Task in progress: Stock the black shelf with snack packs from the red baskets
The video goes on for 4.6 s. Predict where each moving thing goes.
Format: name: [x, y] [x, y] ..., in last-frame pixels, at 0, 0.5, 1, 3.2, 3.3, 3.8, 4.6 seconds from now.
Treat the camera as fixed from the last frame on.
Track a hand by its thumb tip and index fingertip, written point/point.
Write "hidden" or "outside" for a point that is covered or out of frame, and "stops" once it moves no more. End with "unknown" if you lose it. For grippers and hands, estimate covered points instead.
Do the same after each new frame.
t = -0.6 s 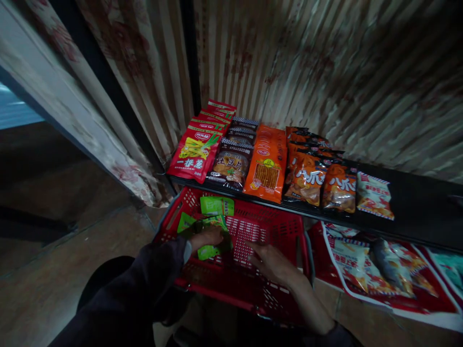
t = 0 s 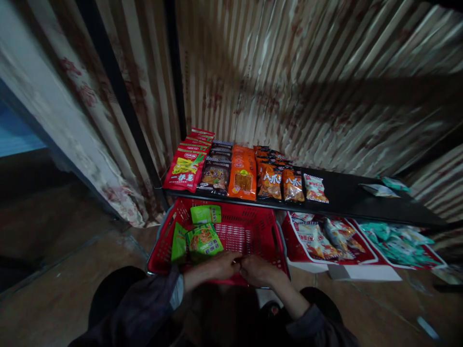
bunch of white snack packs: hidden hidden hidden [324, 233] [321, 232] [319, 226] [318, 222]
left hand: [237, 265]/[242, 266] [238, 238]/[244, 230] [272, 214]/[275, 199] [325, 251]/[319, 235] [319, 246]/[315, 232] [327, 241]/[315, 221] [318, 223]/[311, 219]
right hand: [243, 270]/[237, 271] [246, 243]/[235, 239] [278, 206]/[270, 203] [334, 240]/[329, 224] [333, 237]/[325, 221] [329, 236]/[325, 220] [326, 232]/[322, 220]

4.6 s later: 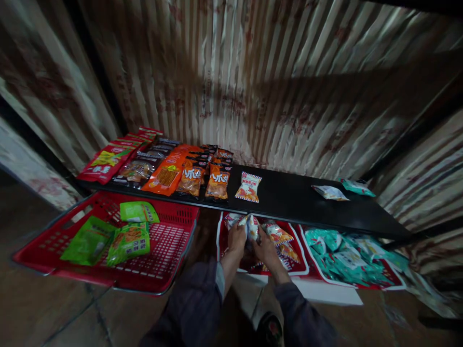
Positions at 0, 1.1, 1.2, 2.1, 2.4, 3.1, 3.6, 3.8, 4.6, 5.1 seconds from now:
white snack pack with striped edges: [249, 187] [249, 187] [249, 187] [249, 187] [249, 187] [251, 189] [253, 189] [252, 190] [246, 195] [247, 200]
right hand: [252, 239]/[254, 226] [250, 243]/[254, 225] [253, 241]/[258, 225] [247, 242]/[246, 227] [253, 215]/[254, 205] [252, 198]/[261, 188] [259, 182]/[258, 183] [257, 182]/[257, 183] [251, 200]/[249, 196] [257, 189]/[256, 192]

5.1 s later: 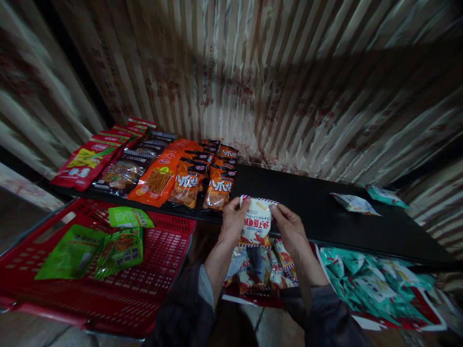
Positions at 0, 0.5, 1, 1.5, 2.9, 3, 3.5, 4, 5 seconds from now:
white snack pack with striped edges: [256, 221] [262, 207] [259, 197] [252, 192] [258, 193] [259, 193] [259, 190] [259, 177] [254, 170]
left hand: [253, 197]/[248, 205] [260, 210]/[256, 207] [254, 211]/[252, 210] [250, 205]/[248, 203] [252, 201]/[249, 202] [253, 201]/[251, 202] [250, 201]/[251, 200] [253, 193]/[243, 182] [251, 188]/[246, 177]
right hand: [270, 206]/[267, 207] [277, 192]/[278, 195] [269, 196]/[267, 194] [259, 208]/[260, 198] [262, 197]/[262, 193] [261, 196]/[261, 194] [262, 190]/[262, 190] [261, 182]/[264, 179] [256, 175]/[259, 171]

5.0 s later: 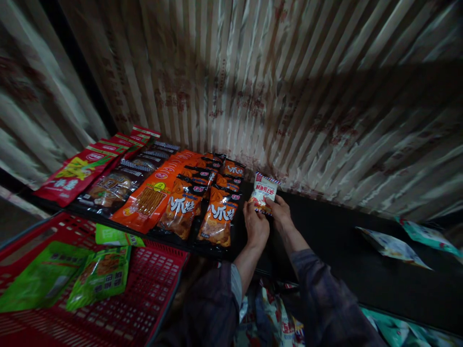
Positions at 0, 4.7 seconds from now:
white snack pack with striped edges: [263, 193] [252, 185]
left hand: [258, 214]/[253, 200] outside
right hand: [265, 198]/[269, 194] outside

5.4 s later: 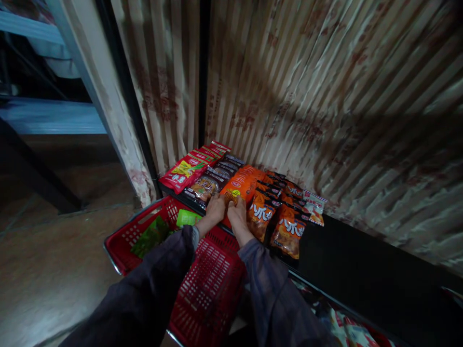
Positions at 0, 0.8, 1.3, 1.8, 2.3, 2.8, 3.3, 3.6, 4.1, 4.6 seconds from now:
orange and black snack pack: [289, 233] [289, 233] [289, 233] [289, 233] [292, 222] [286, 228] [287, 225] stops
left hand: [224, 203]/[226, 198] [230, 206]/[231, 199] [260, 210]/[255, 196] [257, 210]/[252, 195] [258, 207]/[251, 195] [267, 213]/[270, 200] [287, 238]/[282, 219] [286, 238]/[283, 218] [290, 233]/[280, 214] [288, 234]/[279, 216]
right hand: [231, 202]/[235, 195] [235, 208]/[238, 194] [262, 217]/[270, 206] [262, 217]/[267, 202] [282, 222]/[287, 208] [302, 230]/[311, 220] [297, 230]/[303, 219] [294, 229]/[299, 216] stops

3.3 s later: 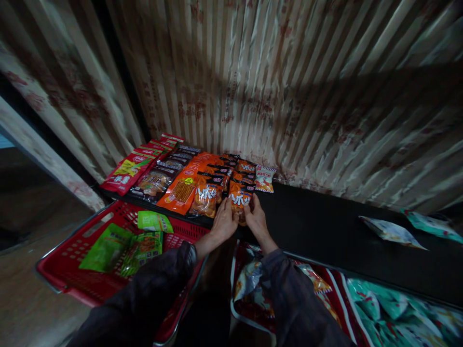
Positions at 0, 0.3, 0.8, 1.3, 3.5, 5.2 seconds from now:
left hand: [235, 213]/[231, 198] [235, 213]/[232, 197] [237, 209]/[228, 194] [236, 210]/[229, 196] [243, 206]/[231, 187] [241, 204]/[232, 187]
right hand: [245, 204]/[251, 193] [243, 204]/[248, 192] [243, 205]/[251, 194] [242, 205]/[250, 193] [249, 175]/[251, 179] unknown

